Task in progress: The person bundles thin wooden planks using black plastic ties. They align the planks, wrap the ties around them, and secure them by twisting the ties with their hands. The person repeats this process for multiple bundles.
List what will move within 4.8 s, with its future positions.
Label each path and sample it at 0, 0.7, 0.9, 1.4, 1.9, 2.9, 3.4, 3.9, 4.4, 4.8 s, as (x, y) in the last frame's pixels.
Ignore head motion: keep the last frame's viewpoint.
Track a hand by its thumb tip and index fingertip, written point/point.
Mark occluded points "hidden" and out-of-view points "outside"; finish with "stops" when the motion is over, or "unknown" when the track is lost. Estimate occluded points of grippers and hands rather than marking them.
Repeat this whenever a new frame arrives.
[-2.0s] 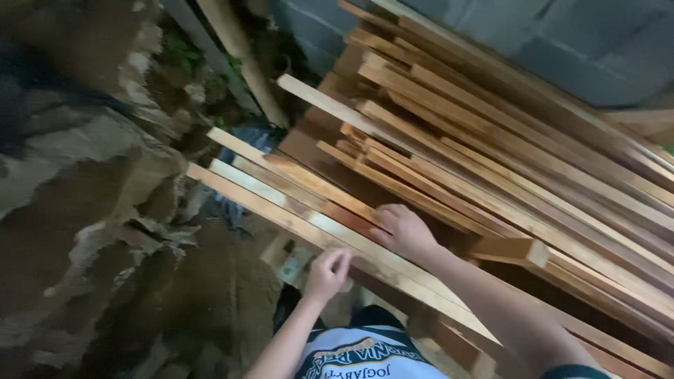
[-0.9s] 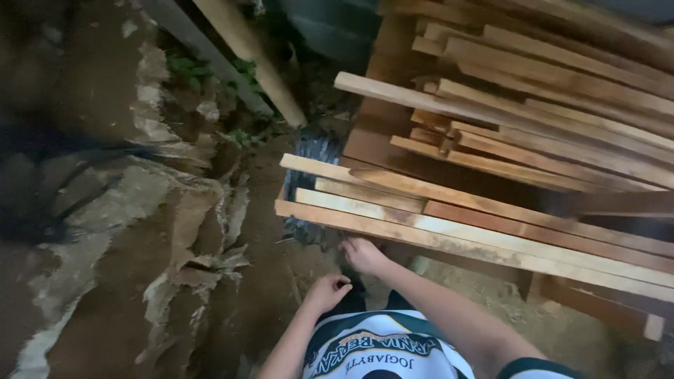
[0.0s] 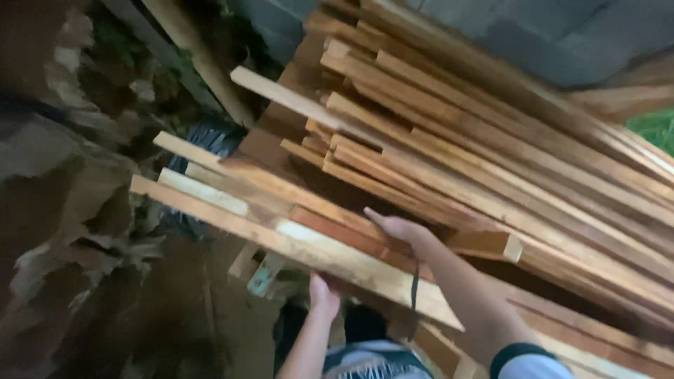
black plastic tie: (415, 284) (421, 275) (419, 283) (439, 310) (374, 355) (406, 265) (410, 284) (404, 267) (410, 271) (414, 268)
left hand: (319, 267)/(331, 264) (336, 281)/(347, 282) (359, 294)/(361, 301) (387, 328)/(388, 321) (381, 349)/(386, 337) (435, 276)/(425, 283) (409, 260)/(403, 265) (405, 257)/(397, 259) (410, 309)/(409, 308) (423, 286)/(416, 286)
right hand: (369, 209)/(380, 228) (379, 218)/(376, 218) (394, 225)/(390, 223) (429, 269)/(422, 265) (440, 285)/(434, 275) (413, 271)/(409, 269) (414, 265)/(418, 273) (414, 259)/(420, 270) (424, 254)/(417, 247) (418, 253)/(412, 248)

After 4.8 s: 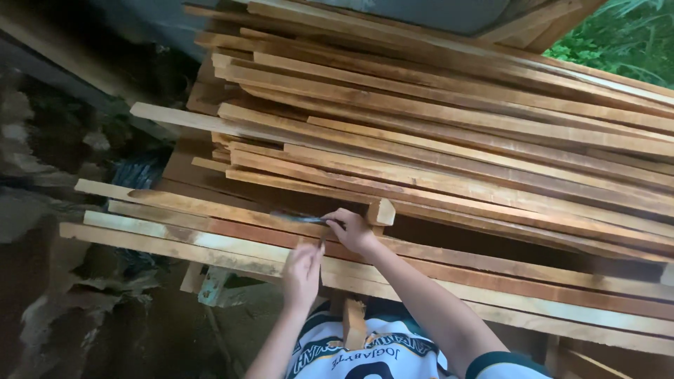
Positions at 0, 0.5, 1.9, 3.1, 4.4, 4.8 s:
black plastic tie: (321, 238) (326, 228) (320, 219) (327, 221) (321, 224) (323, 235)
left hand: (321, 252)/(319, 254) (332, 211)/(329, 215) (320, 229)/(319, 227) (329, 227)/(328, 229) (313, 226)/(320, 219) (320, 241)/(327, 256)
right hand: (330, 223)/(325, 219) (326, 223)/(328, 231) (328, 213)/(324, 213) stops

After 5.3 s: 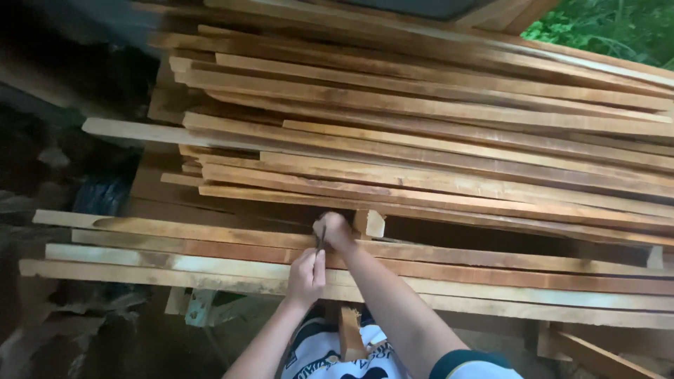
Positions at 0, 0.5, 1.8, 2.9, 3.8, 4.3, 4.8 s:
black plastic tie: (320, 244) (337, 244) (308, 237) (309, 219) (315, 235) (317, 230) (308, 230)
left hand: (322, 256)/(325, 262) (336, 248)/(337, 261) (312, 236)/(316, 234) (314, 217)/(309, 230) (315, 239)/(316, 257) (313, 236)/(317, 254) (309, 237)/(314, 255)

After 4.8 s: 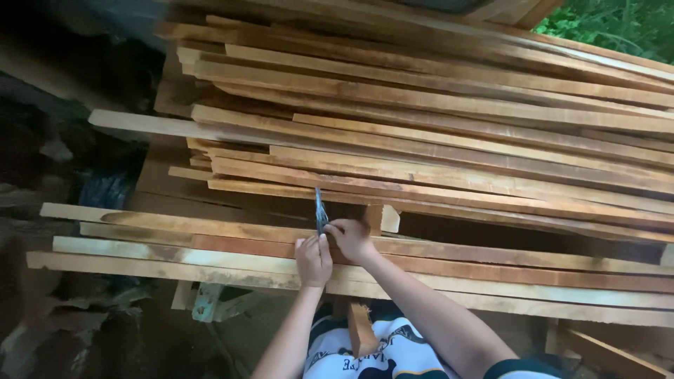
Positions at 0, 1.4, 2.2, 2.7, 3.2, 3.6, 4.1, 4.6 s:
black plastic tie: (321, 226) (331, 231) (325, 231) (327, 236) (326, 236) (326, 237) (327, 236) (331, 241)
left hand: (324, 234)/(328, 252) (322, 236)/(322, 234) (324, 233)/(322, 230) (322, 233)/(322, 233) (310, 223)/(309, 223) (312, 215)/(309, 216) (325, 224)/(322, 226) (334, 230)/(329, 228)
right hand: (327, 228)/(325, 230) (332, 222)/(329, 233) (332, 231)/(327, 229) (324, 245)/(334, 241) (338, 241)/(342, 242) (335, 246)/(345, 248) (327, 213)/(325, 220) (329, 207)/(325, 213)

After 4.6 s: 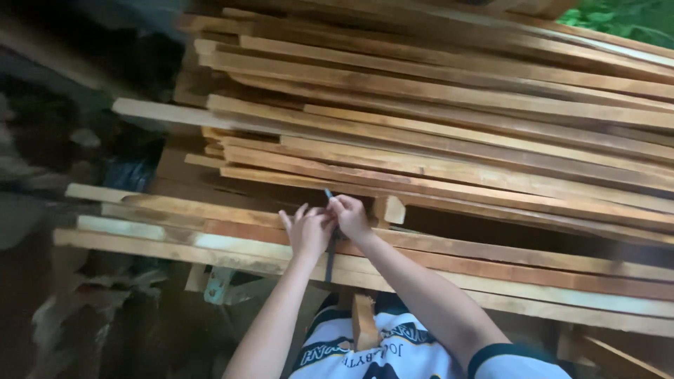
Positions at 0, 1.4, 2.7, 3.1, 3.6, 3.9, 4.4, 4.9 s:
left hand: (335, 222)/(332, 221) (299, 260)/(305, 282) (329, 261)/(327, 272) (324, 266)/(290, 276) (334, 224)/(331, 220) (331, 220)/(330, 216) (333, 225)/(330, 220) (323, 277)/(276, 280)
right hand: (331, 200)/(327, 206) (318, 246)/(332, 220) (337, 266)/(344, 226) (342, 258)/(346, 227) (319, 213)/(323, 213) (326, 202)/(324, 215) (335, 196)/(332, 206) (321, 251)/(336, 225)

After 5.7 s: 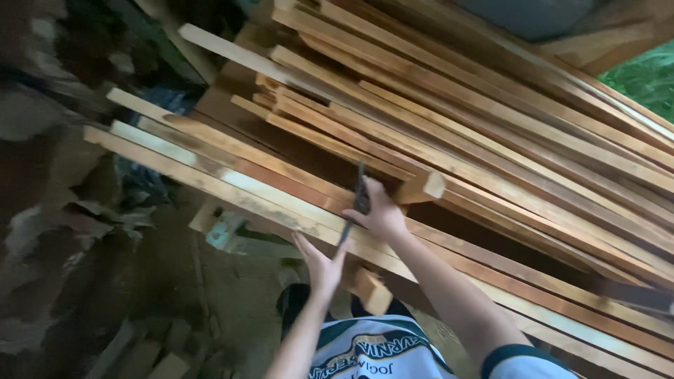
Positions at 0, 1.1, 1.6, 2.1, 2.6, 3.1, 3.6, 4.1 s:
black plastic tie: hidden hidden hidden hidden hidden hidden (140, 195) (233, 214)
left hand: (350, 244)/(299, 231) (265, 220)/(264, 193) (225, 208)/(234, 206) (147, 189)/(155, 190) (148, 180)/(153, 183) (151, 184)/(149, 182) (149, 189)/(148, 193) (177, 198)/(183, 208)
right hand: (344, 214)/(364, 179) (294, 209)/(304, 160) (205, 216)/(208, 206) (152, 191)/(168, 198) (184, 197)/(193, 205) (195, 219)/(201, 222) (140, 213)/(151, 217) (244, 221)/(237, 219)

